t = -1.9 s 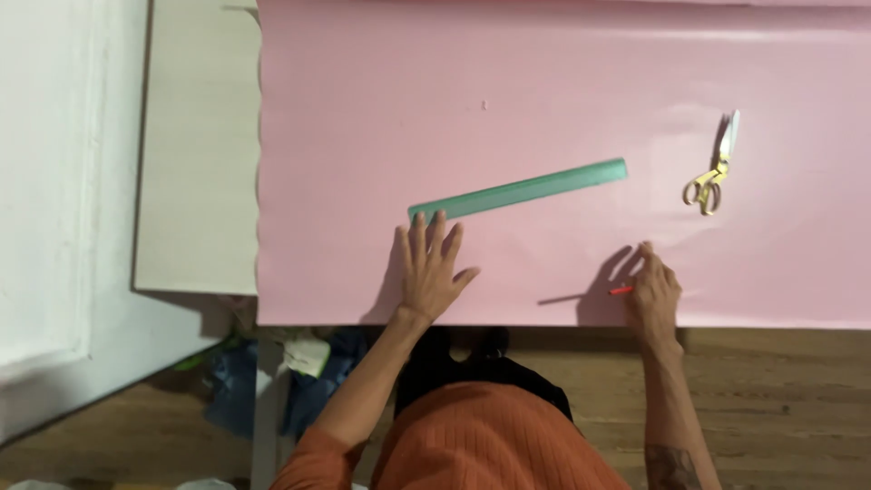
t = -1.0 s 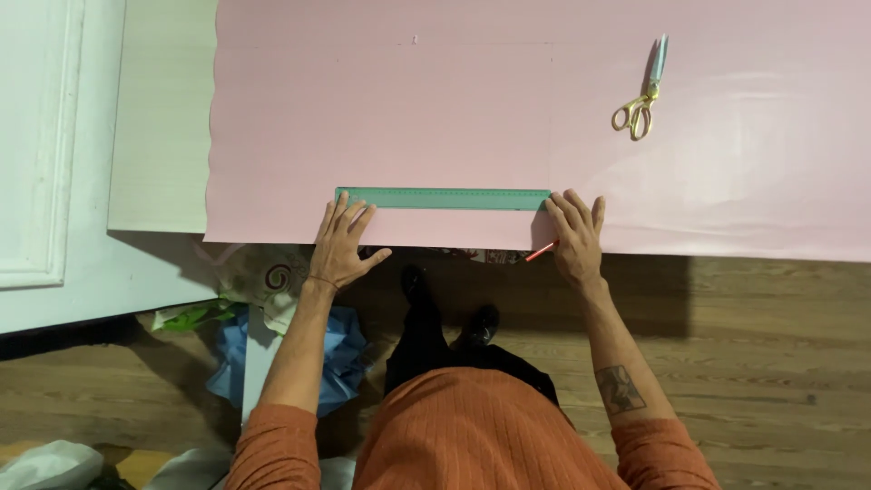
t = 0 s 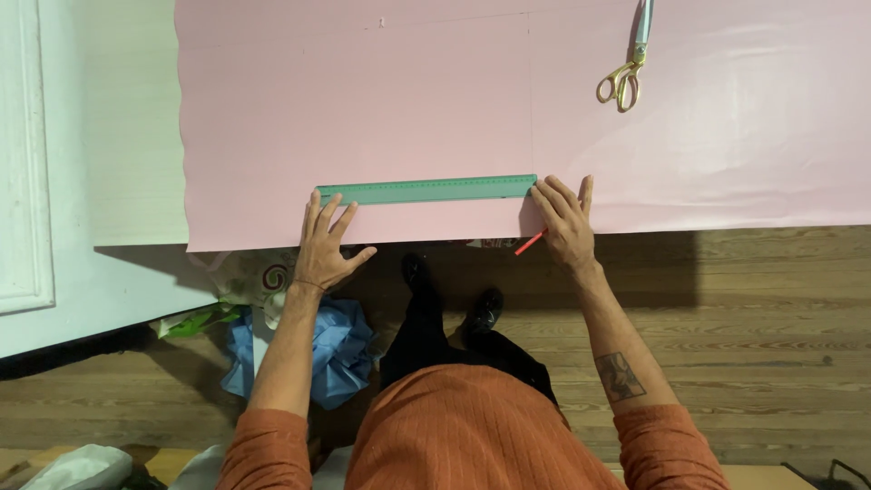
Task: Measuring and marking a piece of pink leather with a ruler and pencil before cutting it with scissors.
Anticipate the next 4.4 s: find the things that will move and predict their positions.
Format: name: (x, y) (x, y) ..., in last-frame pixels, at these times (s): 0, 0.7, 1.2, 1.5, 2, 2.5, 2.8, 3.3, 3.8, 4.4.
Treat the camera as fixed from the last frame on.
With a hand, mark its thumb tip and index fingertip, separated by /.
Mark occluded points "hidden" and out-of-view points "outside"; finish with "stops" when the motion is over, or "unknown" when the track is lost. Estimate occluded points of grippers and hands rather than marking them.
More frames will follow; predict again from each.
green straight ruler: (427, 189) (437, 194) (441, 191) (438, 190) (441, 190) (444, 196) stops
red pencil: (535, 240) (498, 190) (383, 177) (385, 179) (383, 174) (399, 149) (410, 145) (409, 145) (380, 178) (376, 179)
left hand: (376, 252)/(354, 204) (386, 261)/(360, 207) (389, 271)/(373, 213) (384, 273)/(372, 215) (383, 273)/(380, 216) (390, 263)/(378, 213) (389, 260)/(373, 212) (390, 259)/(372, 212) (388, 255)/(379, 218) (387, 253)/(381, 218)
right hand: (548, 208)/(535, 186) (475, 168)/(473, 167) (352, 185)/(366, 181) (356, 185)/(366, 182) (353, 182)/(361, 179) (370, 150)/(378, 152) (381, 140)/(393, 140) (379, 142)/(389, 143) (354, 186)/(364, 181) (347, 184)/(358, 183)

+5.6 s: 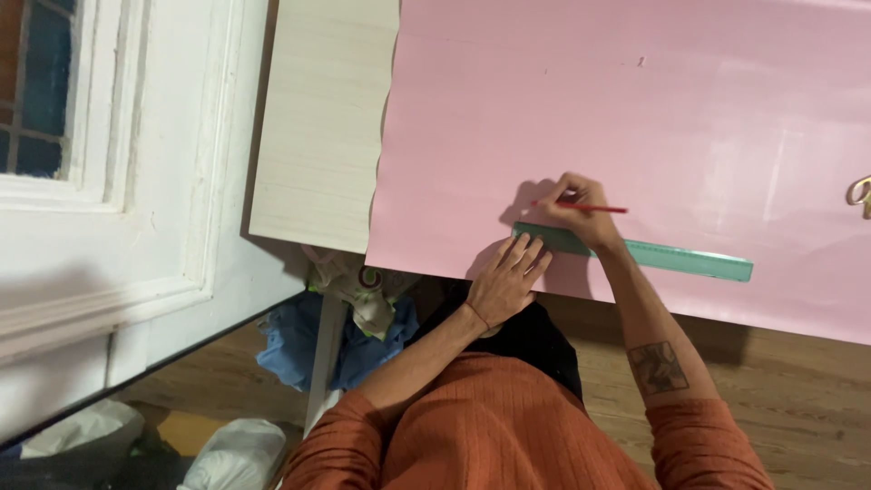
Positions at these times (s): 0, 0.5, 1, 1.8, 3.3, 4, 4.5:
green straight ruler: (631, 252) (503, 196) (543, 172) (563, 159) (562, 154) (557, 152) (560, 146)
red pencil: (581, 207) (619, 193) (614, 200) (616, 205) (617, 93) (619, 70) (582, 328)
left hand: (535, 294)/(547, 255) (494, 193)/(473, 122) (544, 199)/(555, 101) (560, 187)/(579, 90) (561, 179)/(574, 88) (555, 179)/(573, 86) (558, 178)/(577, 80)
right hand: (542, 205)/(551, 208) (583, 183)/(593, 187) (582, 188)/(592, 190) (584, 195)/(594, 196) (606, 74)/(610, 78) (609, 49)/(611, 58) (557, 307)/(558, 308)

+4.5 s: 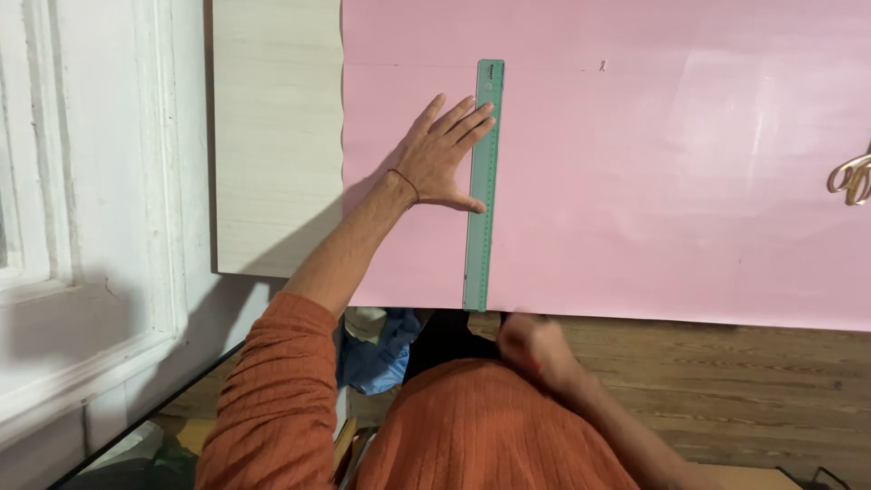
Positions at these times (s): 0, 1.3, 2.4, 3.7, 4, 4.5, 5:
green straight ruler: (483, 185) (495, 153) (480, 188) (472, 89) stops
red pencil: (533, 362) (526, 297) (568, 259) (540, 161) (519, 157) (517, 54) (587, 132)
pink leather sheet: (762, 150) (762, 150) (762, 158) (736, 156) stops
left hand: (485, 217)/(489, 118) (495, 185)/(504, 81) (485, 215)/(481, 120) (477, 122)/(473, 11) (474, 122)/(472, 12) stops
right hand: (507, 342)/(507, 343) (509, 282)/(515, 279) (585, 245)/(566, 213) (526, 146)/(533, 142) (504, 146)/(515, 144) (502, 39)/(516, 44) (579, 105)/(572, 98)

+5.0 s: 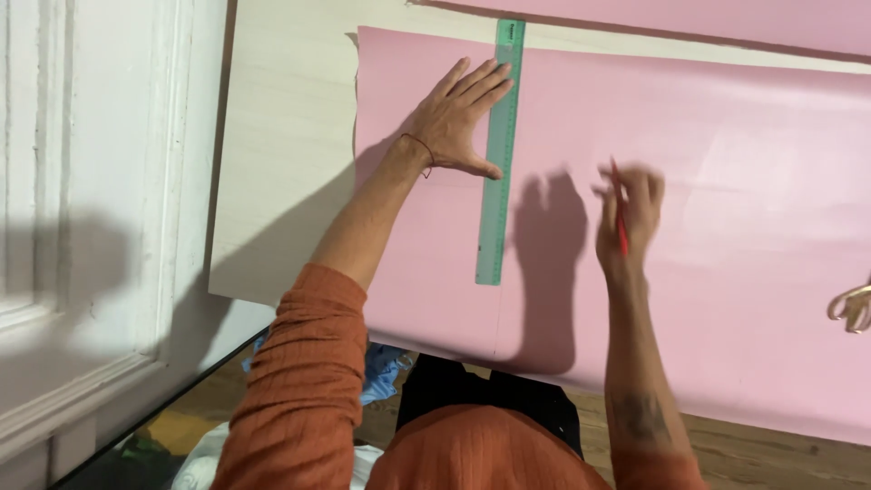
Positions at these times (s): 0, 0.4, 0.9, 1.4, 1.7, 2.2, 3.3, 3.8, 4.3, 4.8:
green straight ruler: (499, 151) (492, 145) (475, 174) (597, 305) (761, 361) (824, 429) outside outside outside outside
red pencil: (619, 211) (687, 364) (677, 367) (687, 415) (743, 472) outside outside outside outside outside
pink leather sheet: (769, 265) (769, 274) (841, 332) outside stops
left hand: (501, 184)/(510, 77) (496, 197)/(492, 156) (456, 241)/(447, 201) (580, 376)/(580, 366) (677, 456)/(687, 426) (711, 436)/(688, 424) (640, 292)/(631, 286) outside outside (783, 361)/(781, 352)
right hand: (615, 183)/(608, 175) (689, 342)/(690, 324) (680, 355)/(692, 329) (698, 389)/(706, 361) (739, 438)/(729, 418) (788, 480)/(768, 470) outside outside outside outside

